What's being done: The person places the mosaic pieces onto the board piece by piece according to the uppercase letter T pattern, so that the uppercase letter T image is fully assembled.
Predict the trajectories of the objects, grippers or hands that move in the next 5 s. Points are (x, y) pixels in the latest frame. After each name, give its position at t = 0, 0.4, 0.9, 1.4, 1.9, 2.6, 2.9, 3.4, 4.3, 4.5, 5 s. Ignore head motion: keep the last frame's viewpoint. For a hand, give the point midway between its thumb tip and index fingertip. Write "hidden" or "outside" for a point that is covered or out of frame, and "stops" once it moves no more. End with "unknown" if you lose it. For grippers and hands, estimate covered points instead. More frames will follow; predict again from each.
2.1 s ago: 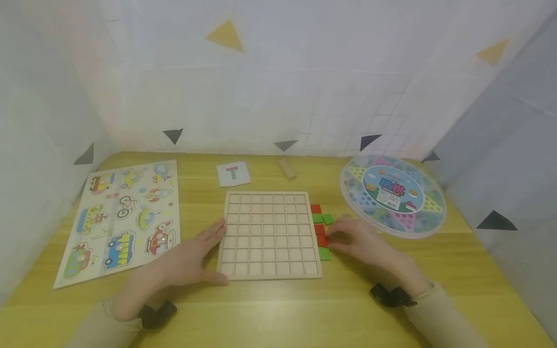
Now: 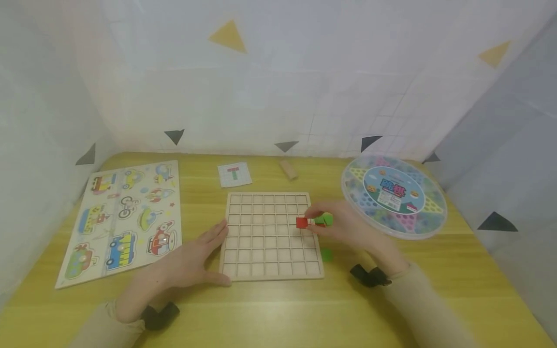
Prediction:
red square mosaic tile: (301, 222) (284, 217) (266, 207) (252, 203) (252, 204) (257, 208) stops
right hand: (312, 225) (295, 218) (277, 208) (263, 203) (262, 204) (267, 207) (267, 208) (266, 208) (266, 208) (267, 208) (271, 200)

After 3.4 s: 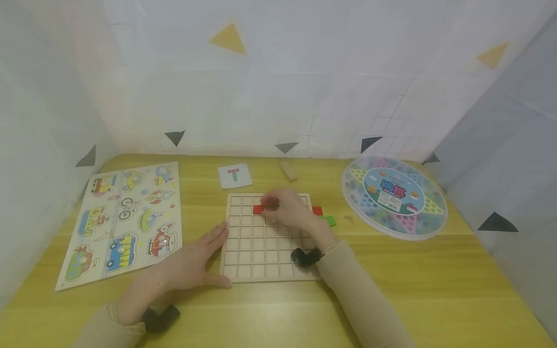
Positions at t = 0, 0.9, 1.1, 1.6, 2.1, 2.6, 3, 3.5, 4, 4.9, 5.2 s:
right hand: (266, 209) (266, 209) (267, 209) (271, 201) (302, 208) (317, 214) (324, 214) (329, 219) (329, 226) stops

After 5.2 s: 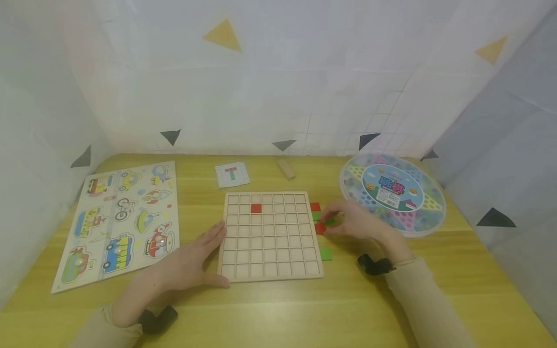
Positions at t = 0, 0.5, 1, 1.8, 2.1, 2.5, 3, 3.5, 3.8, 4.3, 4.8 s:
red square mosaic tile: (320, 229) (320, 228) (321, 226) (321, 223) (321, 221) (321, 218) (319, 215) (308, 208) (295, 203) (275, 201) (269, 201)
right hand: (327, 228) (327, 228) (326, 227) (329, 223) (330, 220) (329, 218) (328, 216) (316, 209) (303, 204) (283, 201) (276, 201)

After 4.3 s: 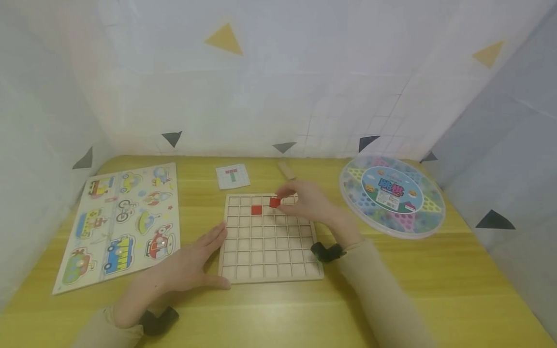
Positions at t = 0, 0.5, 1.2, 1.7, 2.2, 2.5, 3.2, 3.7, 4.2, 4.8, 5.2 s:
red square mosaic tile: (275, 203) (269, 203) (264, 206) (266, 206) stops
right hand: (283, 202) (277, 203) (271, 207) (272, 206) (275, 207) (275, 207) (275, 207) (281, 197) (298, 190) (321, 196) (327, 197)

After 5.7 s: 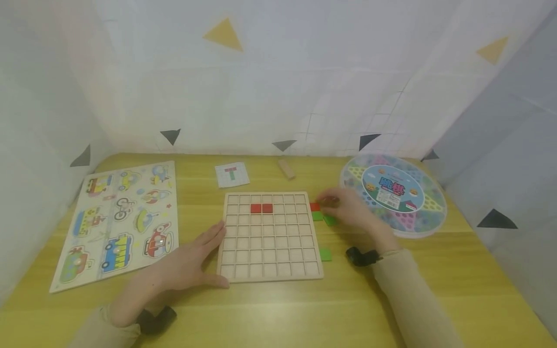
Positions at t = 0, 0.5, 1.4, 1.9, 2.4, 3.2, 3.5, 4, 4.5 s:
red square mosaic tile: (315, 207) (315, 206) (315, 207) (317, 208) (317, 207) (312, 203) (308, 204) (288, 203) (276, 205)
right hand: (325, 205) (324, 206) (323, 208) (324, 209) (324, 209) (321, 205) (317, 205) (297, 204) (286, 206)

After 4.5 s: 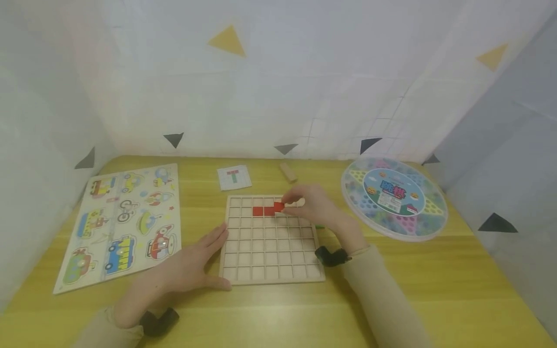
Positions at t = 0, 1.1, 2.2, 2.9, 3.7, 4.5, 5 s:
right hand: (288, 208) (286, 210) (289, 210) (290, 209) (290, 209) (317, 199) (338, 207)

